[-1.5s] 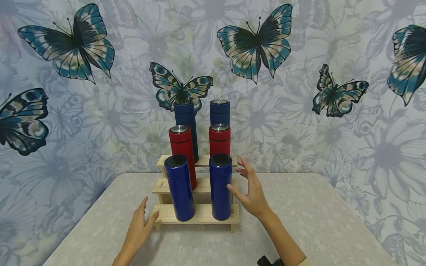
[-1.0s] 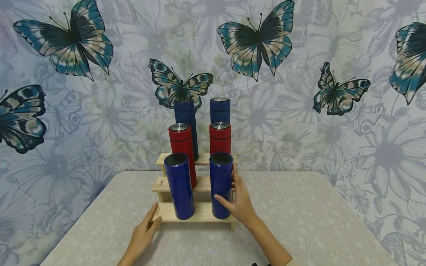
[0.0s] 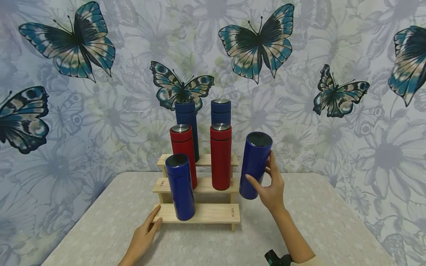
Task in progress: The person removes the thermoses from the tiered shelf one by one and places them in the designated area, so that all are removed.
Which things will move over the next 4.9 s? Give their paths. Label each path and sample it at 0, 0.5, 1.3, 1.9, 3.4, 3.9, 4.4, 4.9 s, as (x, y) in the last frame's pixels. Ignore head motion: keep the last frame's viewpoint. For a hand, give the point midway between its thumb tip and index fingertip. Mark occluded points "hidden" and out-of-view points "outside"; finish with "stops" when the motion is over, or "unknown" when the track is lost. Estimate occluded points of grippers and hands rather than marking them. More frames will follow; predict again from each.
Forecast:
glossy blue thermos: (181, 187) (181, 187) (181, 187) (181, 187) (181, 187) (181, 189) (192, 188) (256, 160)
right hand: (253, 164) (256, 160) (250, 165) (251, 169) (179, 186) (179, 190) (191, 191) (255, 161)

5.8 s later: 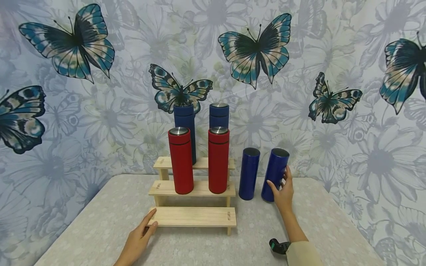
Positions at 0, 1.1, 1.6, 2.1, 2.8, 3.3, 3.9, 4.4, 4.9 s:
glossy blue thermos: (274, 175) (272, 172) (271, 165) stops
red thermos with silver lid: (218, 160) (218, 160) (218, 160) (218, 160) (219, 159) (222, 164) (263, 160) (301, 160) (297, 171)
right hand: (272, 173) (270, 173) (276, 169) (245, 161) (216, 161) (219, 167) (259, 167) (296, 166) (294, 172)

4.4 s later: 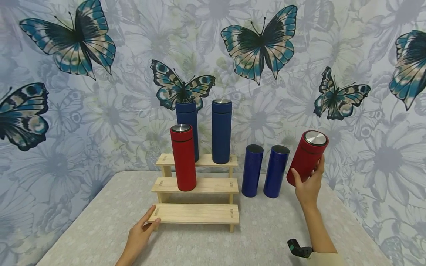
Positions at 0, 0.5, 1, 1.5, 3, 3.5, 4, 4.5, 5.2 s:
red thermos with silver lid: (306, 158) (301, 169) stops
red thermos with silver lid: (184, 158) (184, 158) (184, 158) (184, 158) (184, 158) (184, 157) (187, 160) (212, 171) (297, 175)
right hand: (301, 164) (298, 170) (298, 172) (304, 171) (192, 168) (182, 160) (184, 163) (210, 176) (292, 182)

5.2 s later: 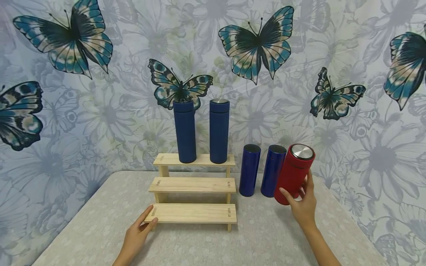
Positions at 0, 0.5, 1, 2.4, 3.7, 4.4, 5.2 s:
red thermos with silver lid: (294, 174) (308, 186) stops
matte navy thermos with silver lid: (219, 132) (219, 132) (219, 132) (219, 132) (220, 135) (239, 160) (280, 183)
right hand: (289, 181) (304, 190) (306, 192) (250, 172) (217, 138) (237, 166) (277, 186)

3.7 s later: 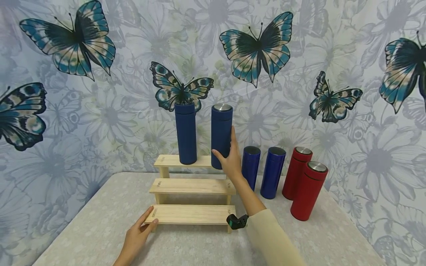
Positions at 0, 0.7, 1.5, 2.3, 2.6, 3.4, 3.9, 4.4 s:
matte navy thermos with silver lid: (221, 137) (240, 161) (280, 184) (281, 189) stops
right hand: (218, 139) (238, 167) (277, 187) (279, 191) (279, 188) (221, 184) (190, 162) (186, 132)

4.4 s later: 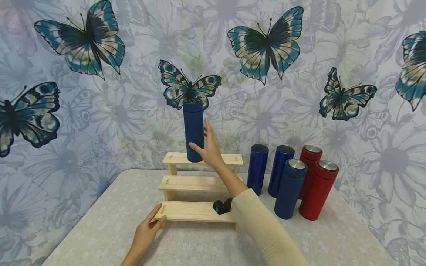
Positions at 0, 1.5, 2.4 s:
matte navy thermos with dark lid: (194, 131) (241, 158) (264, 182)
right hand: (193, 131) (241, 165) (263, 185)

